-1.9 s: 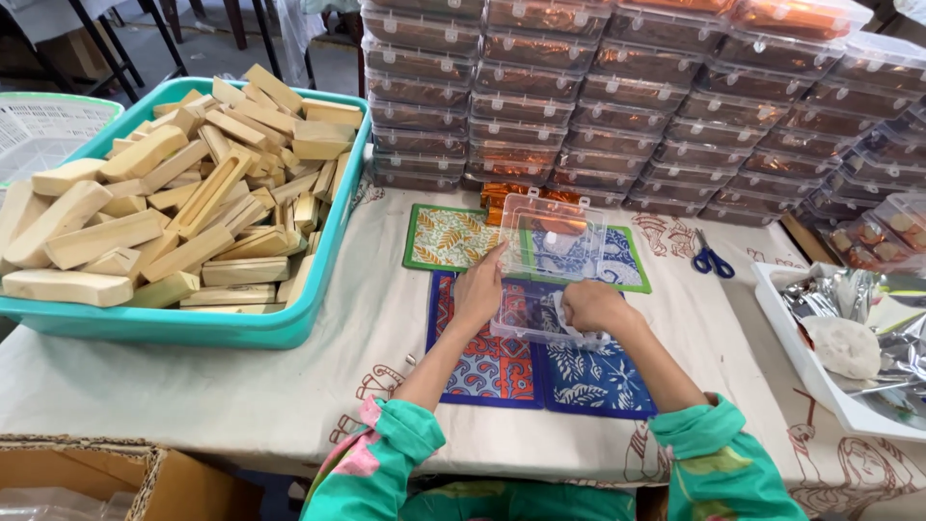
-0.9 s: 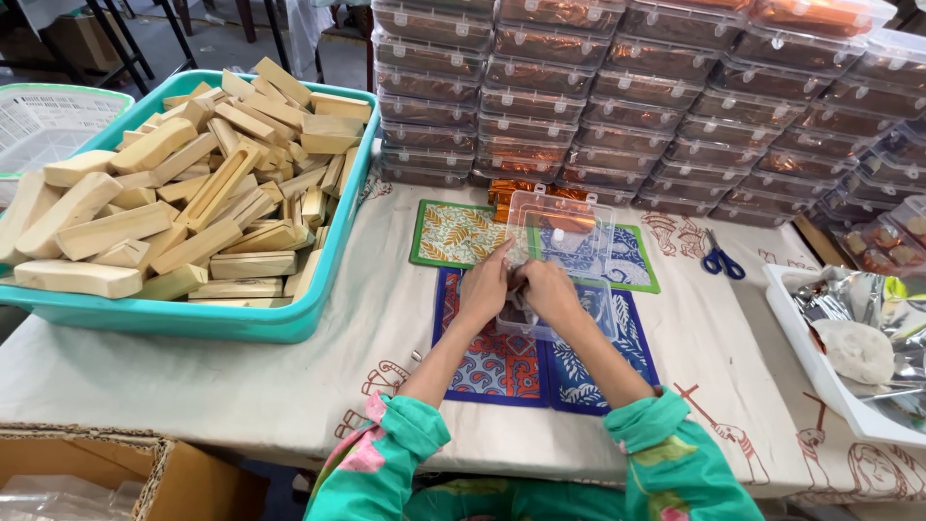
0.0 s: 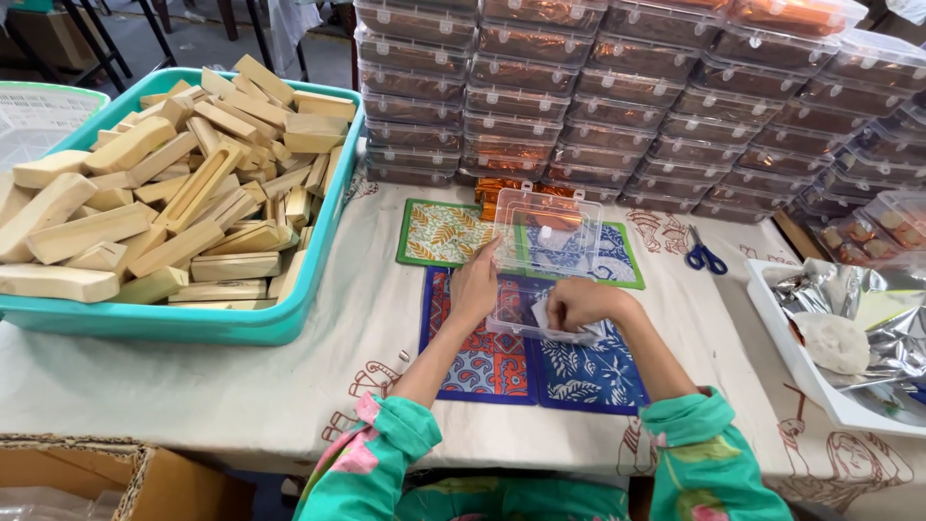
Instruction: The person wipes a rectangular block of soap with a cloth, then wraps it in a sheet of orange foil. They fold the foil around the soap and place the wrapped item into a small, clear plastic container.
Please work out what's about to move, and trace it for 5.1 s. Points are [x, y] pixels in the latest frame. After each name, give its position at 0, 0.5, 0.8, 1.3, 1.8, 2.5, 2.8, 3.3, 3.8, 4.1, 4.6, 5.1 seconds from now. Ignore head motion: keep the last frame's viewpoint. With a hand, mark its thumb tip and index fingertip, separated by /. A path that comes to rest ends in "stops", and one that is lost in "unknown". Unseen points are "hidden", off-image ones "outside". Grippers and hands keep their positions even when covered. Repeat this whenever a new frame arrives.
clear plastic hinged container: [546, 272] [545, 269] [546, 268] [546, 271] [547, 268] [542, 268] [545, 271] [545, 264] [545, 267] [547, 266] [564, 258] [563, 261]
pale blue-white wiping cloth: [564, 321] [504, 274] [528, 294] [563, 311] [519, 316] [583, 279] [574, 320] [484, 284] [352, 299] stops
left hand: [491, 265]/[497, 234] [489, 264]/[498, 233] [494, 263]/[501, 233] [492, 266]/[500, 233] [491, 260]/[500, 233] [491, 263]/[498, 232] [491, 264]/[498, 234] [503, 280]/[497, 238] [491, 266]/[496, 236] [491, 265]/[486, 230] [470, 208]/[474, 200] [535, 219]/[540, 187]
right hand: [577, 328]/[558, 329] [515, 289]/[501, 285] [535, 281]/[524, 279] [581, 321]/[569, 323] [510, 316]/[498, 309] [577, 291]/[574, 286] [573, 300]/[573, 296] [480, 274]/[480, 264] [524, 237]/[531, 207] [591, 248]/[605, 234] [611, 246]/[627, 231] [613, 249]/[629, 234]

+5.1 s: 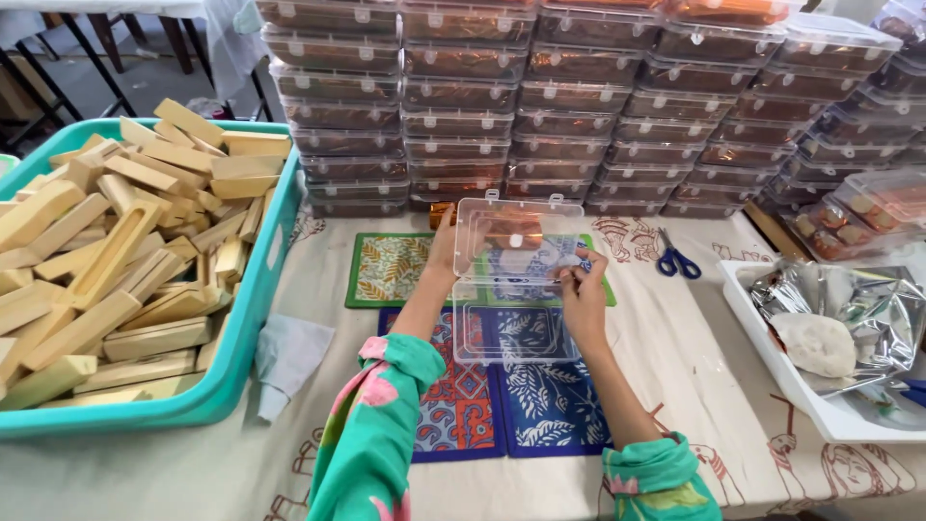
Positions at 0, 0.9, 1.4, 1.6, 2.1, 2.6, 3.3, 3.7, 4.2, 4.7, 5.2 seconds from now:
clear plastic hinged container: [518, 287] [503, 296] [496, 300] stops
orange foil sheet: [477, 220] [411, 224] [455, 245] [490, 266] [499, 268] [505, 277] [507, 298] [514, 319] [510, 326] [514, 329] [516, 333]
left hand: [489, 243]/[490, 210] [421, 240]/[380, 215] [460, 259]/[425, 245] [494, 284]/[457, 255] [505, 300]/[472, 258] [497, 299]/[483, 263] [469, 281]/[457, 263] [503, 324]/[497, 305] [505, 344]/[497, 308] [502, 349]/[495, 317] [503, 347]/[497, 317]
right hand: [565, 269]/[580, 253] [552, 279]/[573, 249] [529, 272]/[535, 246] [530, 269]/[515, 254] [533, 271]/[527, 279] [538, 272]/[534, 276] [528, 285]/[526, 281] [521, 297]/[520, 297] [516, 311]/[516, 308] [539, 291]/[537, 284] [560, 295]/[540, 286]

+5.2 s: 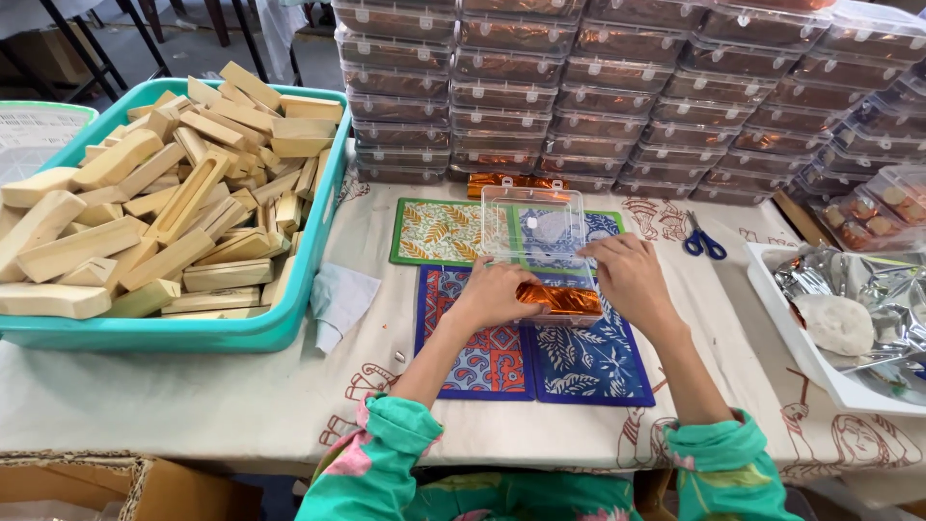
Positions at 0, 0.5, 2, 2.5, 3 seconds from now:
orange foil sheet: [554, 300] [554, 302] [533, 298] stops
left hand: [542, 312]/[535, 285] [540, 308]/[537, 288] [529, 262]/[508, 225] [504, 287]/[515, 250] [481, 288]/[501, 240]
right hand: [602, 264]/[583, 254] [595, 295]/[577, 265] [543, 297]/[549, 290] stops

